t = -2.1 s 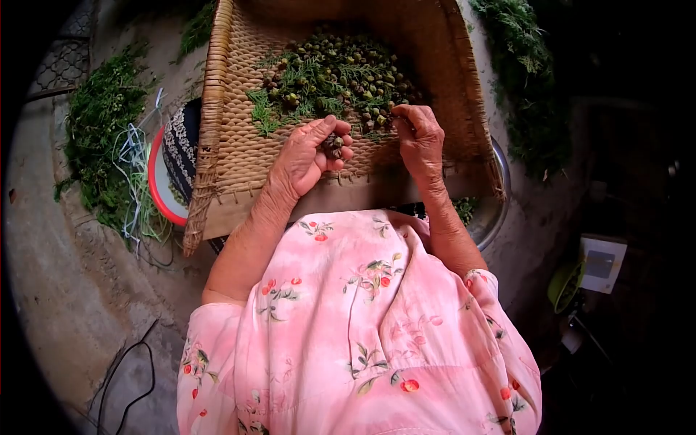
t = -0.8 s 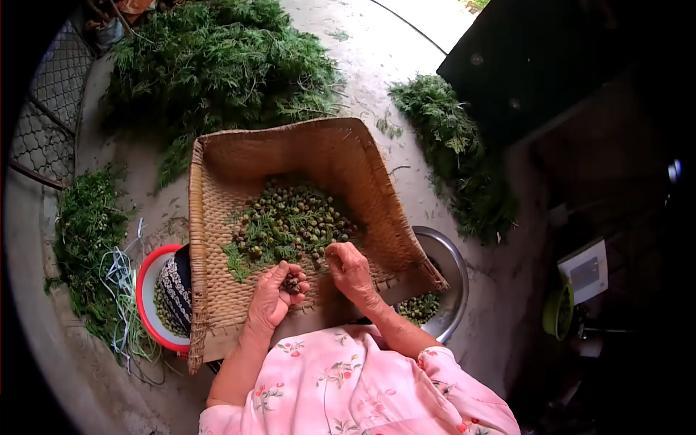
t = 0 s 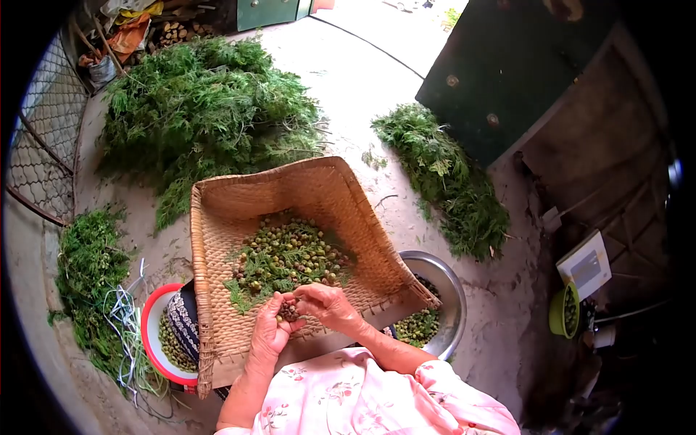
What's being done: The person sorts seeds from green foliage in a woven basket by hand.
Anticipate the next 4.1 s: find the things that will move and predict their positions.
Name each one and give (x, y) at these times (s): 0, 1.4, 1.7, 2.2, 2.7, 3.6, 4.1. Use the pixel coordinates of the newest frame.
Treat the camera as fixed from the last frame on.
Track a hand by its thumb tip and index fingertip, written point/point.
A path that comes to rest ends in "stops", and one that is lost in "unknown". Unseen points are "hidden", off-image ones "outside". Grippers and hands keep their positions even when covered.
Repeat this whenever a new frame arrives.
right hand: (305, 299)/(303, 291) (341, 270)/(336, 260) (340, 271)/(339, 264) (305, 294)/(305, 285) (348, 255)/(344, 244) (334, 256)/(335, 251) (316, 284)/(312, 275)

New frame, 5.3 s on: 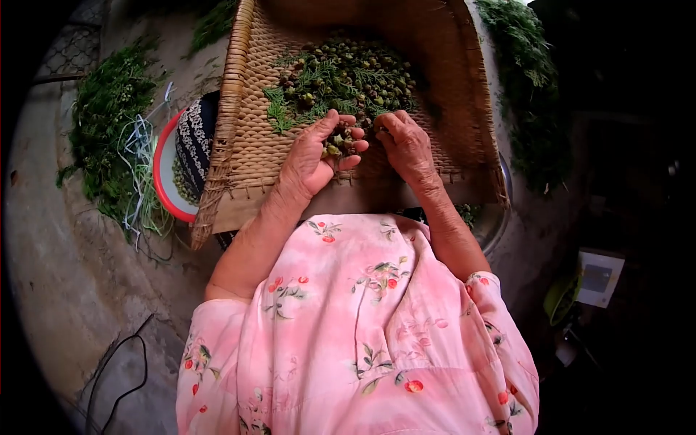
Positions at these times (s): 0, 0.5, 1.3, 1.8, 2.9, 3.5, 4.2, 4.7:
handful of green and brown seed cones: (339, 141) (336, 137) (328, 136) (331, 138) (328, 137) (388, 130) (397, 147) (392, 144)
left hand: (332, 111)/(350, 121) (322, 108)/(345, 116) (317, 104)/(335, 116) (320, 105)/(339, 120) (318, 105)/(332, 117) (380, 99)/(387, 108) (428, 139)/(417, 131) (356, 91)/(369, 92)
right hand: (382, 133)/(380, 124) (358, 146)/(357, 130) (389, 152)/(392, 143) (386, 122)/(379, 114) (386, 113)/(384, 109) (412, 128)/(391, 125) (401, 119)/(390, 119) (415, 114)/(391, 115)

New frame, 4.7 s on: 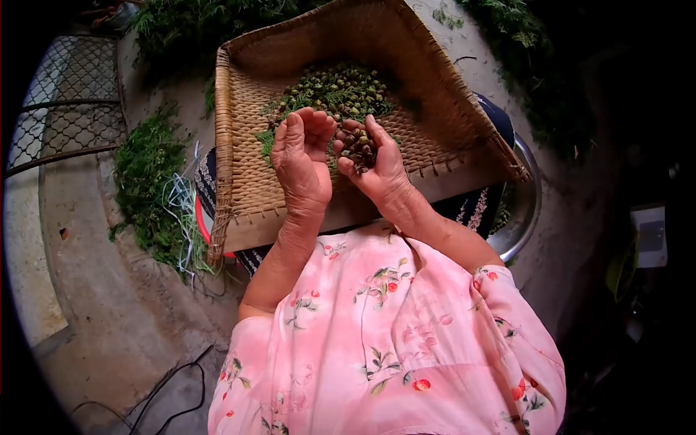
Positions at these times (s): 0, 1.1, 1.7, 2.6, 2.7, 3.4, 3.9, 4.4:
left hand: (292, 117)/(308, 113) (326, 139)/(328, 134) (323, 136)/(320, 127) (288, 127)/(298, 124) (283, 126)/(296, 124) (296, 125)/(310, 125) (291, 123)/(310, 126) (290, 123)/(310, 126)
right hand: (372, 115)/(350, 123) (497, 218)/(490, 215) (525, 213)/(530, 207) (345, 165)/(342, 154) (355, 150)/(352, 143) (338, 117)/(335, 111) (341, 111)/(342, 104) (349, 111)/(346, 106)

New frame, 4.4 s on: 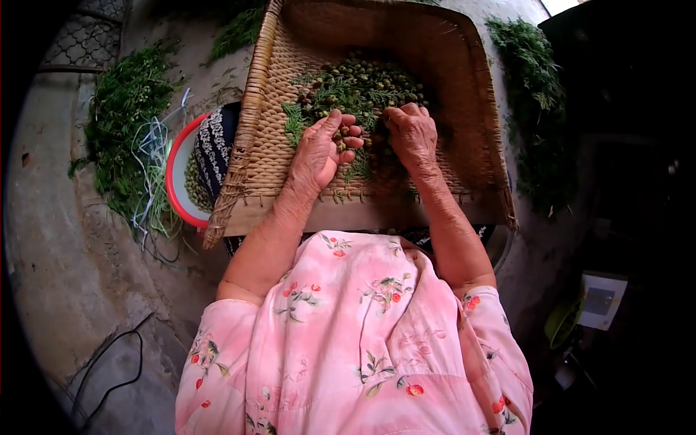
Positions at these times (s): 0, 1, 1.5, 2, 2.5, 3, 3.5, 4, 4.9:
right hand: (391, 119)/(389, 112) (385, 120)/(386, 113) (391, 109)/(401, 104) (396, 114)/(401, 109) (414, 123)/(413, 116) (390, 129)/(386, 118) (404, 141)/(400, 126) (390, 138)/(387, 124) (374, 148)/(376, 136)

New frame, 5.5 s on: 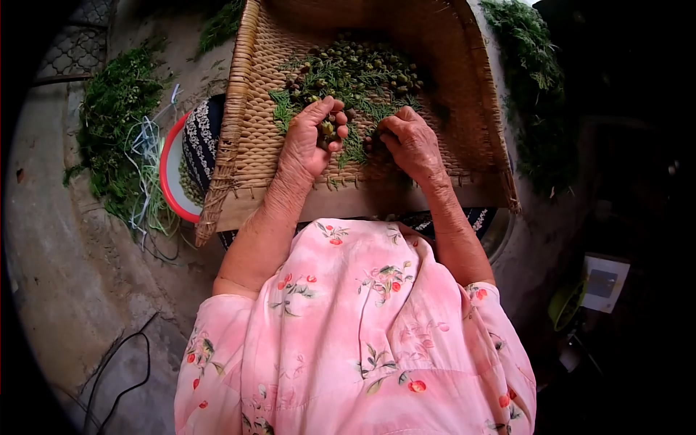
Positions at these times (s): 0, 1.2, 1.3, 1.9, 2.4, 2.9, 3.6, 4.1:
handful of green and brown seed cones: (327, 130) (338, 133) (338, 135) (339, 133) (332, 138) (359, 133) (389, 168) (417, 184)
left hand: (325, 97)/(335, 105) (335, 99)/(350, 110) (335, 99)/(349, 111) (332, 98)/(348, 110) (321, 98)/(348, 109) (349, 102)/(359, 107) (417, 158)/(415, 148) (423, 173)/(425, 159)
right hand: (385, 136)/(386, 129) (402, 142)/(399, 134) (401, 148)/(398, 143) (400, 144)/(405, 137) (340, 131)/(336, 114) (383, 112)/(362, 105) (355, 154)/(360, 136) (432, 151)/(415, 163)

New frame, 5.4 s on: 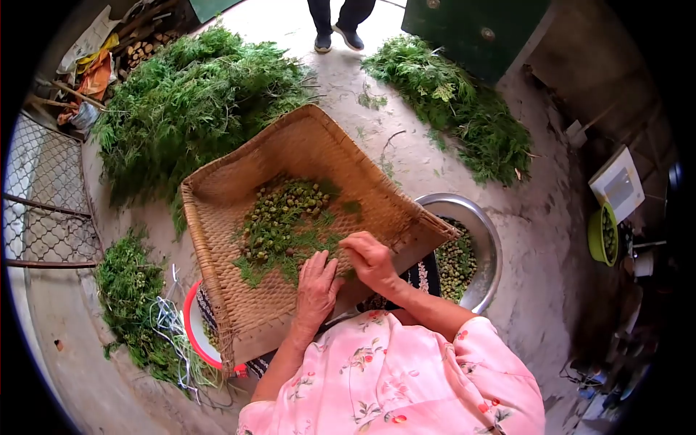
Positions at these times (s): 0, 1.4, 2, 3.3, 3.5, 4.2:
left hand: (341, 280)/(335, 260) (273, 248)/(272, 238) (263, 267)/(265, 263) (309, 255)/(301, 250) (300, 247)/(292, 241) (291, 234)/(289, 230)
right hand: (352, 249)/(349, 241) (341, 252)/(336, 246) (340, 252)/(335, 246) (336, 230)/(321, 244) (338, 232)/(322, 248) (335, 240)/(324, 248)

